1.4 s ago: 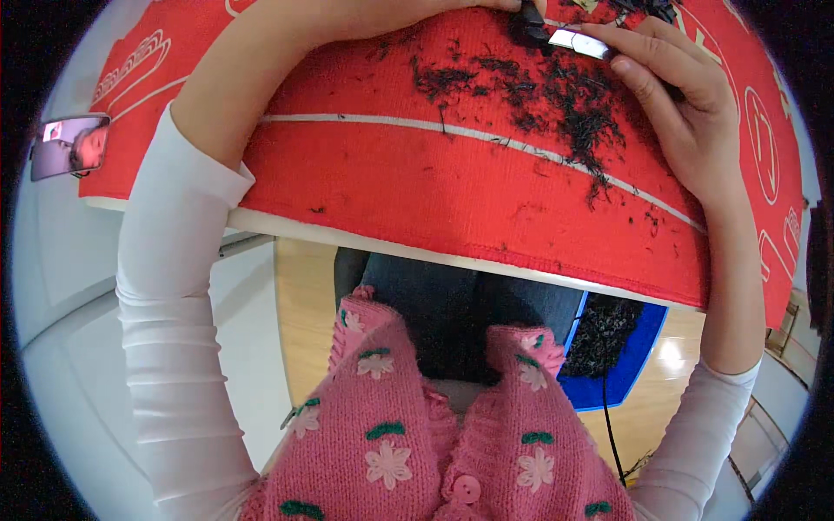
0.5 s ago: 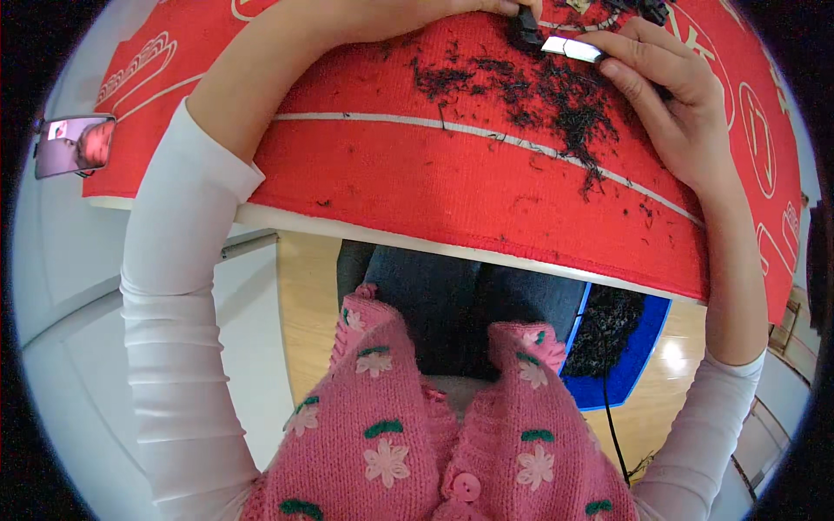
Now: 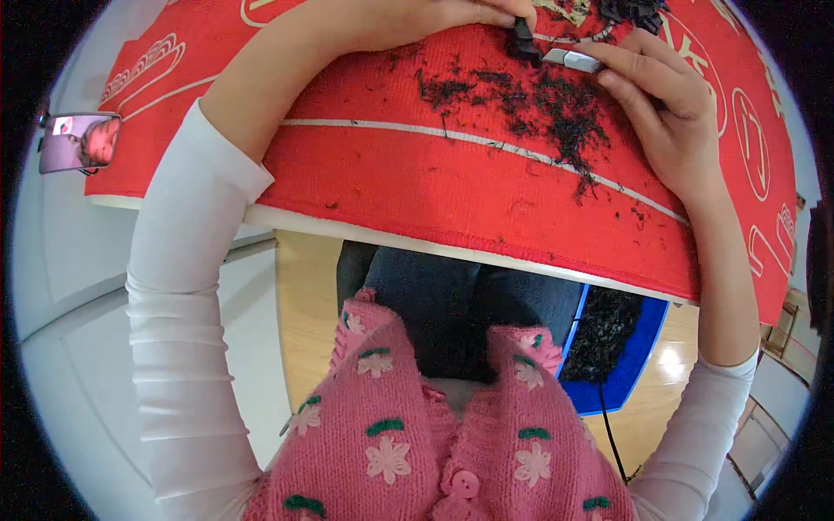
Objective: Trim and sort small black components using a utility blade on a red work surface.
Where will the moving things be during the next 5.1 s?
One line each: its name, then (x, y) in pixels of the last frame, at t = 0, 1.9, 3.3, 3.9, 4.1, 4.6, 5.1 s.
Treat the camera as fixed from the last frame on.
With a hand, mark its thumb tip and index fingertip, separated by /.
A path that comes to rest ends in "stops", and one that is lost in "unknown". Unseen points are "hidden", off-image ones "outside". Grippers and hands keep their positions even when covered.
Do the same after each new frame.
metal utility blade: (601, 66) (595, 70) (651, 42) (668, 53) (683, 49) (633, 50) (701, 52)
small black plastic component: hidden hidden (589, 48) (579, 34) (576, 31) (585, 60) (587, 35)
right hand: (599, 73)/(572, 46) (613, 81)/(584, 56) (619, 69)/(606, 27) (621, 58)/(617, 26) (642, 47)/(639, 31) (617, 72)/(604, 65) (670, 35)/(658, 29)

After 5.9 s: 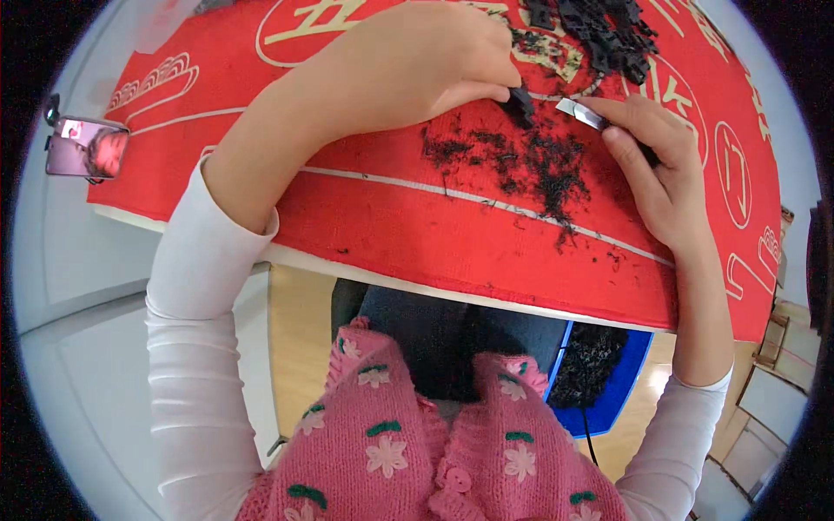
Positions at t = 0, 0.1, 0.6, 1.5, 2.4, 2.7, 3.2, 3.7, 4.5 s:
metal utility blade: (607, 126) (600, 130) (627, 100) (576, 120) (570, 129) (569, 132) stops
small black plastic component: (516, 104) (519, 107) (526, 85) (527, 81) (528, 91) (529, 89) (527, 89) (525, 89) (521, 92)
left hand: (513, 94)/(513, 92) (515, 96)/(510, 93) (511, 90)/(494, 87) (512, 95)/(473, 106) (517, 103)/(480, 111) (524, 105)/(485, 114) unknown
right hand: (608, 129)/(590, 108) (604, 135)/(582, 113) (632, 118)/(614, 82) (586, 142)/(565, 93) (580, 149)/(559, 106) (578, 154)/(556, 112) (578, 154)/(558, 111) (577, 156)/(553, 112) (571, 149)/(544, 105)

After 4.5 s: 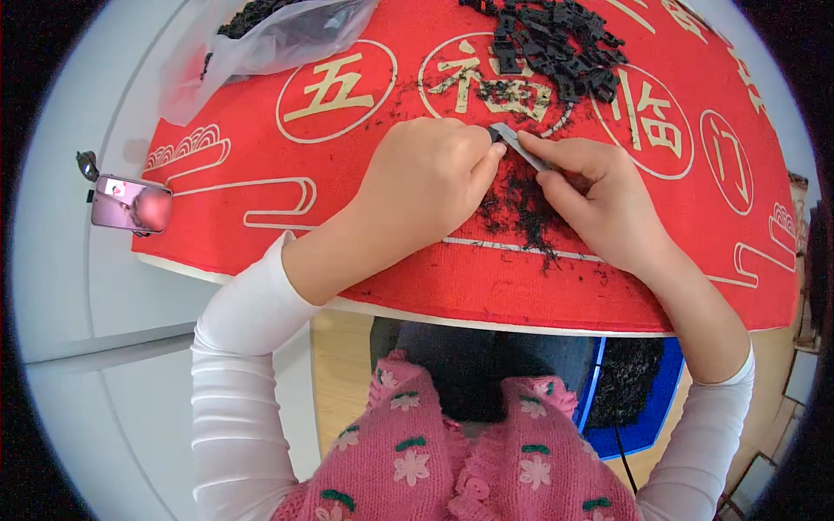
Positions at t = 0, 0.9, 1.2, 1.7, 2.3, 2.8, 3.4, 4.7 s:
metal utility blade: (540, 163) (593, 138) (573, 140) (593, 123) (646, 119) (605, 120) (643, 87) (558, 113)
small black plastic component: (494, 134) (526, 152) (529, 169) (558, 161) (579, 126) (548, 135) (506, 105) (481, 107)
left hand: (490, 150)/(464, 166) (505, 174)/(497, 174) (519, 191)/(511, 182) (542, 173)/(517, 171) (547, 136)/(526, 137) (550, 146)/(530, 144) (499, 121)/(522, 116) (470, 100)/(487, 94)
right hand: (549, 175)/(519, 140) (569, 150)/(552, 131) (554, 165)/(550, 168) (578, 147)/(573, 157) (604, 124)/(591, 111) (569, 132)/(568, 134) (613, 72)/(595, 82) (572, 124)/(545, 109)

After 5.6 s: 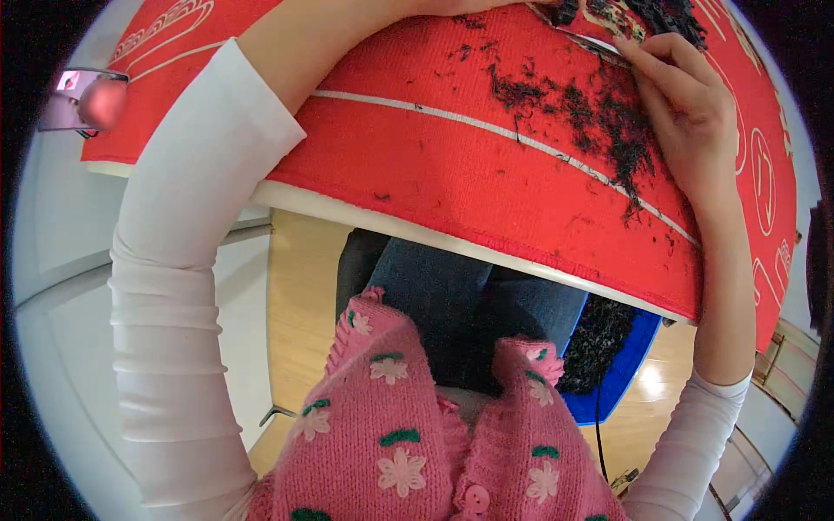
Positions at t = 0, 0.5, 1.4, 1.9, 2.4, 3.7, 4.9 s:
metal utility blade: (622, 57) (701, 58) (629, 45) (629, 46) (629, 55) (624, 74) (672, 58)
small black plastic component: (559, 12) (584, 36) (547, 19) (544, 18) hidden (568, 30) (554, 11)
left hand: (556, 1)/(581, 1) (566, 33)/(567, 24) (540, 24)/(545, 6) (541, 24)/(544, 6) unknown
right hand: (647, 74)/(619, 42) (693, 82)/(688, 45) (636, 60)/(620, 29) (634, 57)/(618, 27) (638, 67)/(623, 42) (632, 85)/(613, 57) (672, 71)/(652, 30)

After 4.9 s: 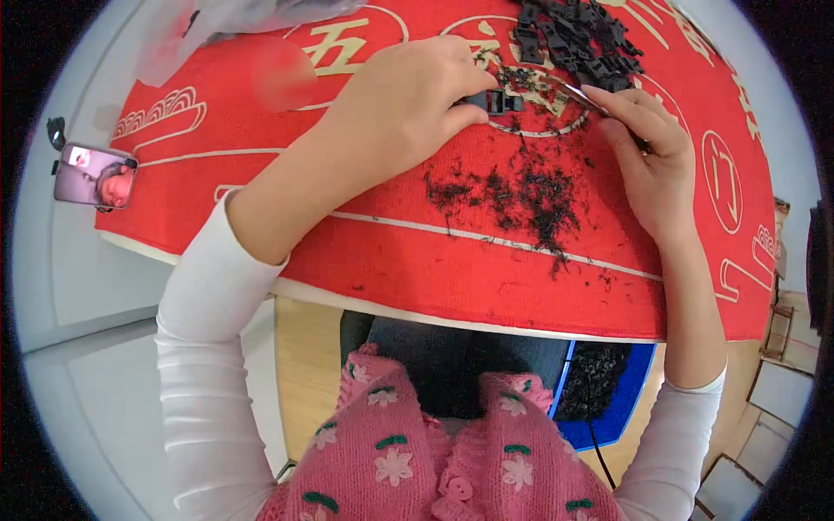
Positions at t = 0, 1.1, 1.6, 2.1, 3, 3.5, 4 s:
metal utility blade: (605, 112) (567, 122) (569, 97) (565, 119) (577, 107) (584, 100) (567, 113)
left hand: (471, 110)/(487, 82) (475, 109)/(489, 88) (470, 107)/(491, 89) (467, 107)/(491, 92) (472, 100)/(504, 95) (479, 110)/(499, 94) (479, 123)/(470, 103)
right hand: (607, 124)/(583, 91) (576, 130)/(557, 112) (578, 108)/(556, 87) (576, 124)/(549, 106) unknown

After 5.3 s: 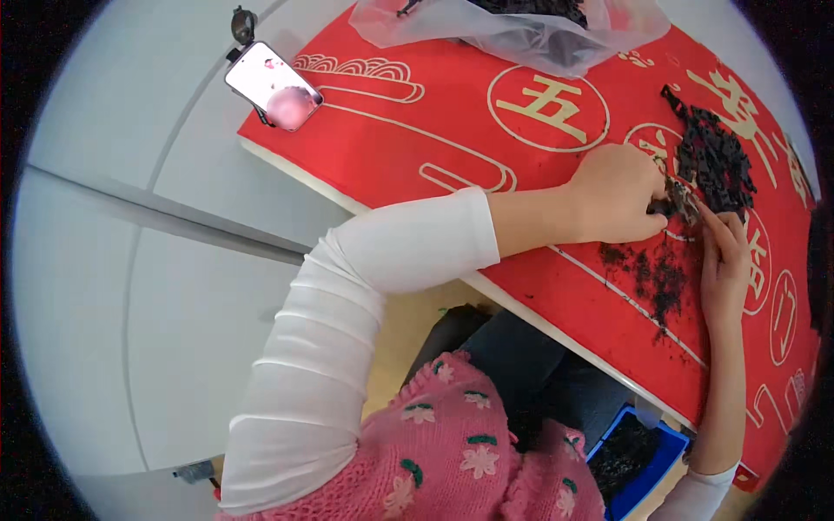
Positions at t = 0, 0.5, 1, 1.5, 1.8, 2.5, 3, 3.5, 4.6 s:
metal utility blade: (705, 219) (739, 246) (744, 239) (748, 251) (734, 249) (731, 255) (725, 268) (709, 265) (729, 254)
small black plastic component: (662, 207) (691, 236) (669, 197) (680, 212) (682, 227) (680, 244) (676, 246) (673, 257) (686, 233)
left hand: (655, 215)/(643, 203) (685, 242)/(693, 219) (661, 222)/(674, 204) (665, 226)/(678, 204) (667, 226)/(685, 207) (677, 223)/(684, 234) (674, 229)/(680, 236) (671, 236)/(676, 242) (675, 240)/(689, 213)
right hand: (709, 231)/(700, 206) (714, 253)/(708, 235) (725, 231)/(718, 233) (729, 235)/(723, 234) (714, 242)/(707, 237) (726, 256)/(714, 258) (702, 261)/(705, 254) (691, 261)/(694, 256) (698, 262)/(700, 248)

